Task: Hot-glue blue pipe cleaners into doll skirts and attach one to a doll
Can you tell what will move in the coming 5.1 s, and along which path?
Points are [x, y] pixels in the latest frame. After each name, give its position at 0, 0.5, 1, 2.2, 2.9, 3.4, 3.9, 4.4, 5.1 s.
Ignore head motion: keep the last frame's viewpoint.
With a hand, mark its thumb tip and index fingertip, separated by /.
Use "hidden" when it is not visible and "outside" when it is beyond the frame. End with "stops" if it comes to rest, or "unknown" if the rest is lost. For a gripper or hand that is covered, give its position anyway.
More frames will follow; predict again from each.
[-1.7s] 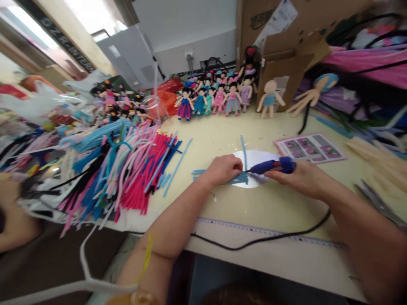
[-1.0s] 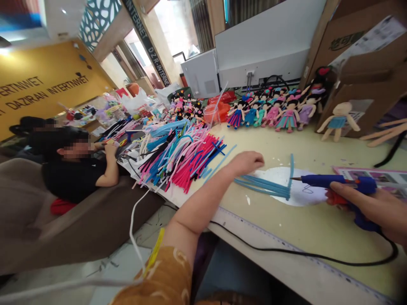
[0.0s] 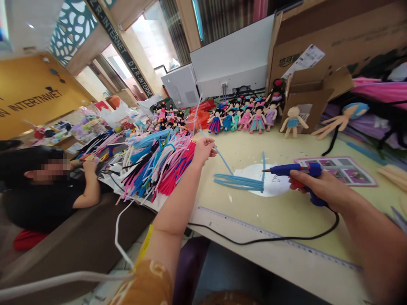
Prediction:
light blue pipe cleaner: [218, 152] [229, 164] [233, 160] [230, 170] stops
left hand: [214, 145]/[213, 142] [235, 169]/[238, 166] [252, 165]/[256, 167] [252, 173]/[253, 177] stops
right hand: [287, 171]/[290, 183] [287, 173]/[290, 182] [286, 176]/[290, 186] [282, 177]/[294, 188] stops

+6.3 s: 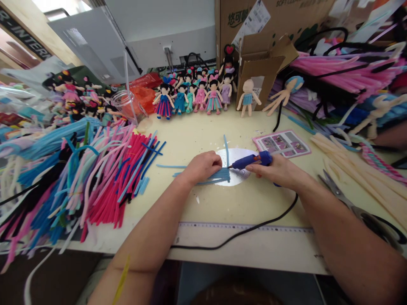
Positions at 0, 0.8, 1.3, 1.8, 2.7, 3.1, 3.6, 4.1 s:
left hand: [218, 166]/[220, 169] [217, 167]/[220, 169] [217, 167]/[220, 170] [217, 166]/[220, 170] [219, 168]/[220, 170] [216, 180]/[221, 171] stops
right hand: [246, 166]/[253, 171] [246, 166]/[255, 171] [247, 166]/[257, 172] [245, 169]/[255, 173] [245, 170]/[255, 174] [245, 170]/[255, 174] [246, 170]/[255, 173] [247, 177]/[254, 179]

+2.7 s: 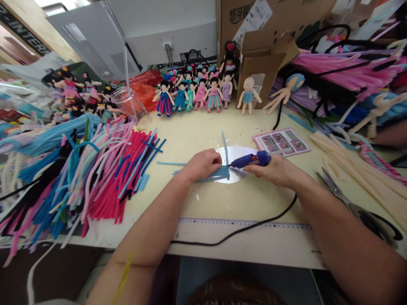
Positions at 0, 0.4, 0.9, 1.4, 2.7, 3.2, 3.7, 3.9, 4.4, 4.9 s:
light blue pipe cleaner: [135, 164] [135, 164] [135, 164] [135, 164] hidden [107, 168] [19, 156] [149, 152] [192, 162] [189, 159]
left hand: [218, 165]/[219, 167] [216, 177]/[221, 169] [215, 175]/[221, 168] [215, 175]/[221, 168] [137, 165]/[136, 163] [115, 166]/[125, 158] [73, 137]/[85, 134] [157, 147]/[161, 147] [207, 161]/[207, 158] [213, 159]/[216, 162]
right hand: [244, 167]/[254, 171] [244, 168]/[254, 171] [245, 167]/[255, 171] [247, 174]/[254, 176] [249, 160]/[254, 171] [250, 162]/[253, 173] [250, 162]/[253, 173] [250, 160]/[252, 172] [249, 160]/[250, 168] [248, 163]/[251, 169]

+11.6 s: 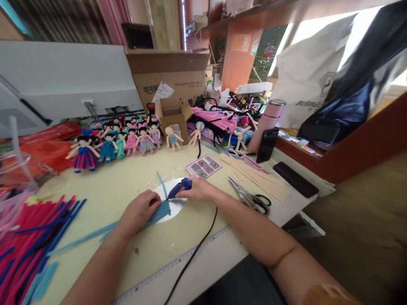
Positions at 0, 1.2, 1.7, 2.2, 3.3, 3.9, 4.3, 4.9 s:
blue hot glue gun: [181, 187] [167, 183] [167, 183] [167, 183] [168, 184] [170, 184] [171, 183] [174, 186]
light blue pipe cleaner: [111, 228] [93, 244] stops
left hand: [159, 200]/[158, 205] [181, 206]/[179, 198] [180, 208]/[179, 199] [181, 209]/[178, 199] [182, 211]/[179, 201] [182, 211]/[180, 202] [181, 211]/[180, 202] [187, 215]/[186, 211]
right hand: [175, 195]/[180, 194] [256, 150]/[271, 145] [256, 150]/[271, 143] unknown

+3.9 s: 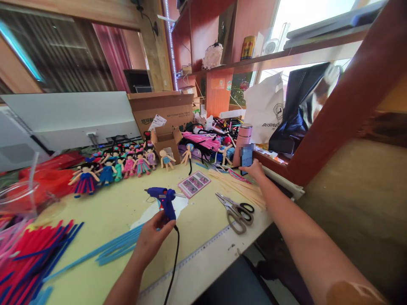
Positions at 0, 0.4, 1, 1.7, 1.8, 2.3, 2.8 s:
blue hot glue gun: [164, 197] [165, 197] [167, 199] [177, 199] [177, 201] [177, 202] [181, 203]
left hand: [174, 221]/[173, 215] [174, 221]/[173, 215] [179, 224]/[178, 221] [155, 227]/[155, 226] [158, 231]/[157, 226] [157, 232]/[159, 222] [158, 232]/[159, 224]

